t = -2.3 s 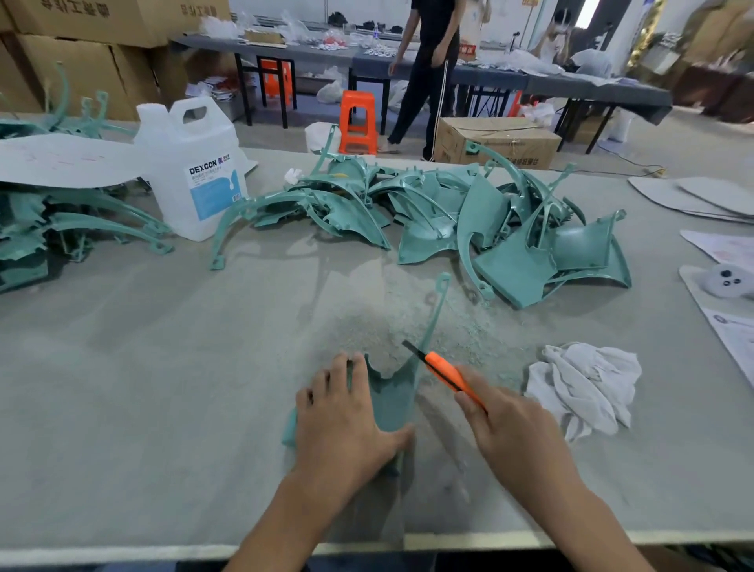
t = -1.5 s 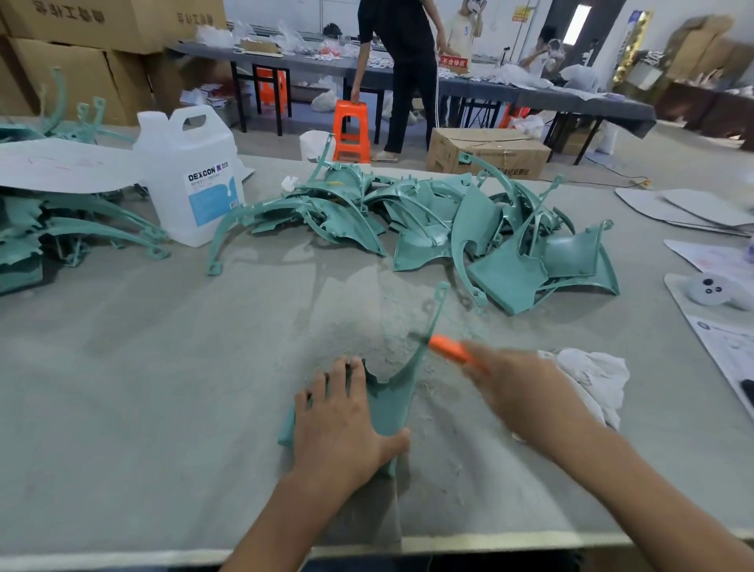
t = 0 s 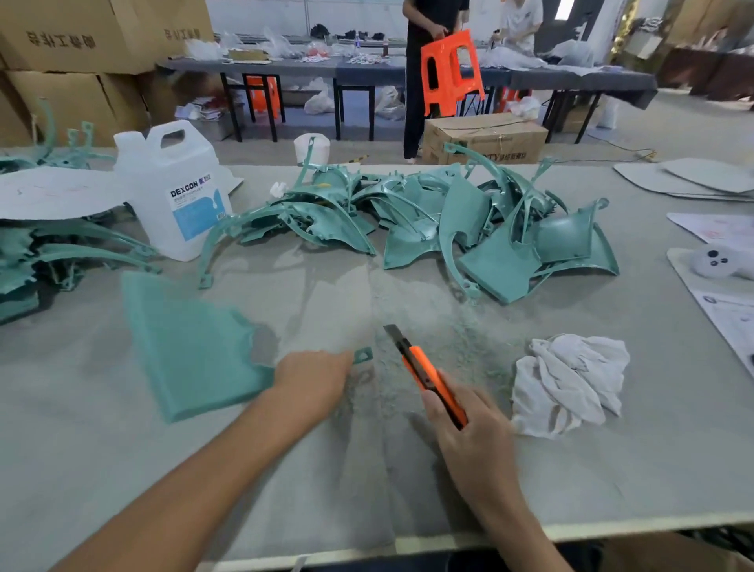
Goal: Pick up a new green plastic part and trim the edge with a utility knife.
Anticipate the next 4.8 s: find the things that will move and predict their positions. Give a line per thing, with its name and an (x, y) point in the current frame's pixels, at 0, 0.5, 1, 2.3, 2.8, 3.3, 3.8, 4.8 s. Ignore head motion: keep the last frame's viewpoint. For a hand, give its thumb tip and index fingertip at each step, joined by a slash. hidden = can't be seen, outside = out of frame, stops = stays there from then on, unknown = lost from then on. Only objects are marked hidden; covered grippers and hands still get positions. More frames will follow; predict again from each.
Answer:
green plastic part: (194, 351) (236, 339) (232, 343) (193, 360) (251, 351) (289, 362) (293, 330) (324, 378)
orange utility knife: (429, 376) (427, 382) (421, 384) (426, 381) (445, 370) (469, 363) (469, 362) (397, 400)
left hand: (339, 360)/(344, 356) (340, 363)/(347, 363) (338, 363)/(347, 362) (330, 370)/(342, 365) (405, 325)/(386, 338) (293, 362)/(277, 340) (273, 354)/(271, 333) (325, 388)/(341, 363)
right hand: (429, 396)/(437, 372) (424, 393)/(426, 372) (425, 396)/(423, 377) (432, 396)/(426, 383) (448, 385)/(449, 365) (476, 381)/(478, 361) (473, 382)/(477, 362) (406, 442)/(411, 388)

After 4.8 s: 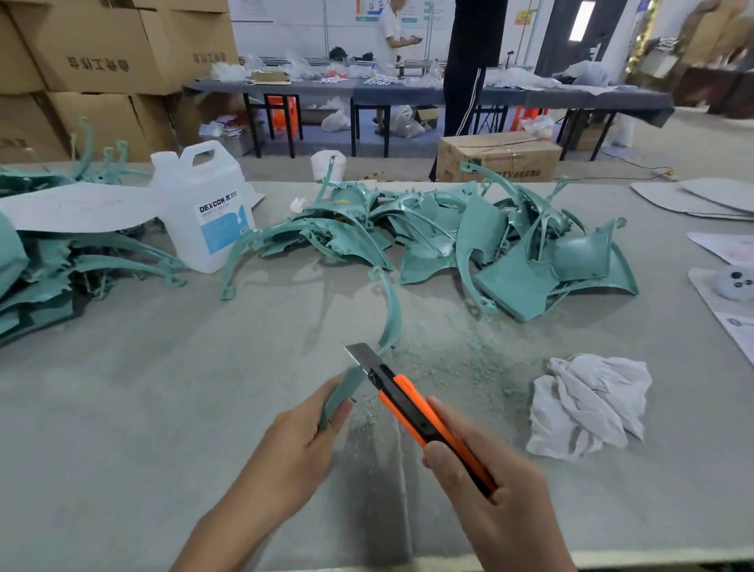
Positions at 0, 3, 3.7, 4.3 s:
green plastic part: (344, 392) (237, 400) (314, 327) (330, 359)
orange utility knife: (418, 415) (484, 296) (433, 420) (353, 436)
left hand: (345, 401)/(361, 377) (197, 437)/(237, 418) (311, 283)/(304, 264) (324, 362)/(317, 361)
right hand: (428, 458)/(433, 404) (491, 311)/(484, 284) (433, 435)/(423, 413) (337, 459)/(342, 419)

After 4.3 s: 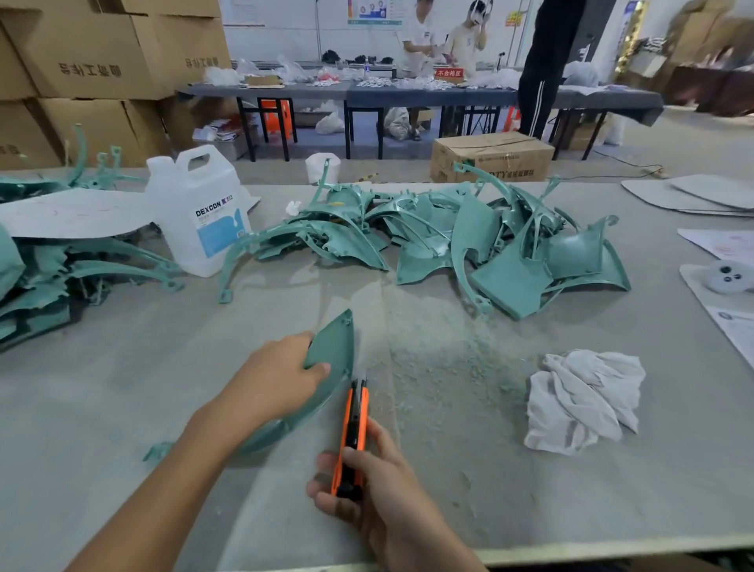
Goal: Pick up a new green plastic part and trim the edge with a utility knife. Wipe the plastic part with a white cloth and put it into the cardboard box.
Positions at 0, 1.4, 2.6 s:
green plastic part: (329, 360) (330, 367) (379, 296)
orange utility knife: (353, 434) (341, 389) (465, 382)
white cloth: (584, 399) (584, 399) (484, 295)
left hand: (323, 362)/(316, 361) (307, 390)/(308, 394) (386, 321)/(416, 309)
right hand: (338, 458)/(341, 418) (323, 435)/(335, 370) (505, 274)/(501, 246)

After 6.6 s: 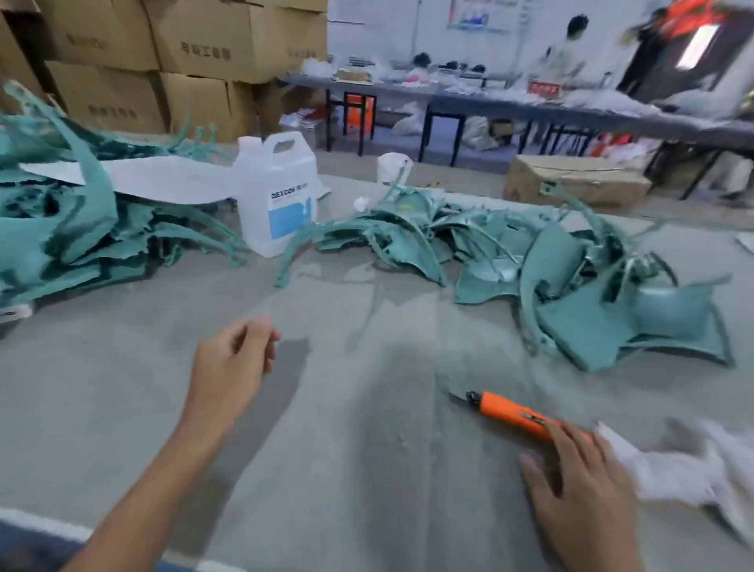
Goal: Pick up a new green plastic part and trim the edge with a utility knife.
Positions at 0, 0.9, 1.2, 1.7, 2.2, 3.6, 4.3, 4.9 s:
orange utility knife: hidden (529, 430) (533, 434) (539, 428) (534, 434) (452, 445) (478, 433) (489, 443)
green plastic part: (551, 259) (543, 263) (421, 340) (386, 378) (416, 374) (378, 413) (378, 417) (375, 400)

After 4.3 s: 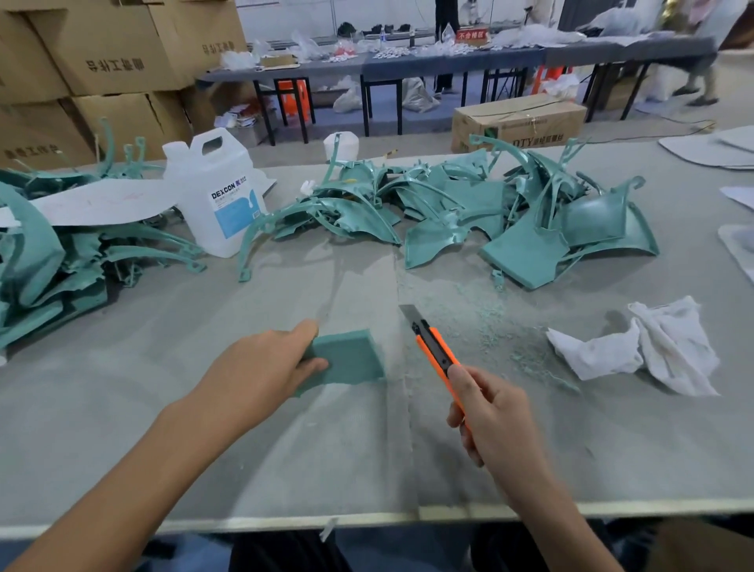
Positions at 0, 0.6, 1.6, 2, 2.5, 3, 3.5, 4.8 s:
orange utility knife: (441, 356) (455, 364) (447, 382) (451, 378) (484, 360) (442, 393) (457, 375) (455, 369)
green plastic part: (344, 359) (345, 352) (335, 363) (305, 382) (334, 363) (343, 315) (337, 329) (336, 397)
left hand: (325, 354)/(297, 351) (365, 390)/(334, 342) (329, 389)/(334, 333) (270, 402)/(229, 413) (282, 370)/(288, 362) (300, 327)/(301, 294) (290, 327)/(301, 300) (331, 394)/(302, 362)
right hand: (454, 367)/(438, 382) (464, 386)/(456, 380) (450, 401)/(454, 395) (454, 400)/(456, 399) (489, 385)/(486, 379) (459, 417)/(460, 416) (469, 409)/(471, 414) (464, 402)/(470, 412)

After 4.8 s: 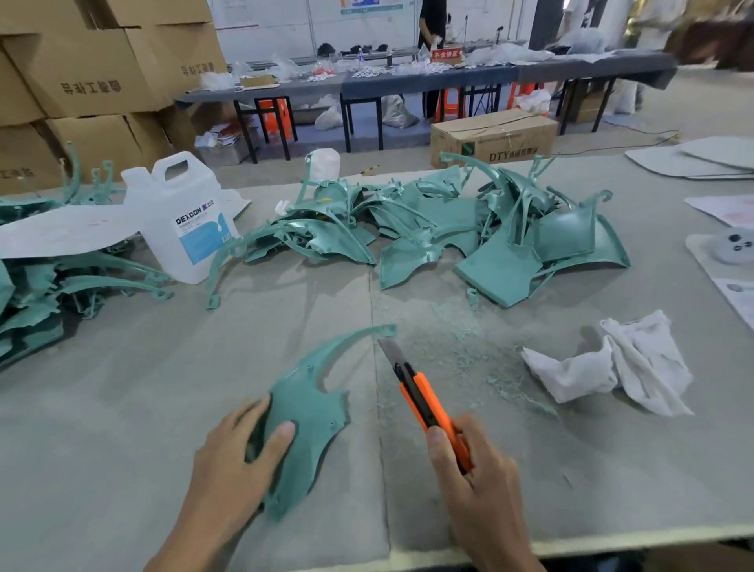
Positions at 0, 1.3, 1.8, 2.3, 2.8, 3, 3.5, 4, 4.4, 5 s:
orange utility knife: (424, 401) (413, 407) (418, 391) (400, 398) (364, 411) (366, 411) (380, 397) (406, 409) (391, 432) (424, 419)
green plastic part: (304, 434) (328, 374) (310, 379) (353, 419) (344, 431) (344, 430) (354, 428) (376, 448) (385, 462) (390, 461)
left hand: (297, 432)/(269, 396) (321, 414)/(322, 376) (296, 398)/(303, 387) (337, 438)/(319, 415) (341, 437)/(322, 417) (344, 441)/(324, 422) (343, 442)/(325, 422) (397, 489)/(391, 455) (370, 468)/(359, 437) (368, 474)/(361, 441)
right hand: (433, 437)/(442, 447) (416, 430)/(422, 429) (425, 419)/(428, 417) (405, 426)/(408, 419) (369, 428)/(368, 409) (371, 430)/(374, 413) (383, 413)/(383, 397) (408, 428)/(409, 413) (393, 449)/(393, 438) (426, 436)/(426, 423)

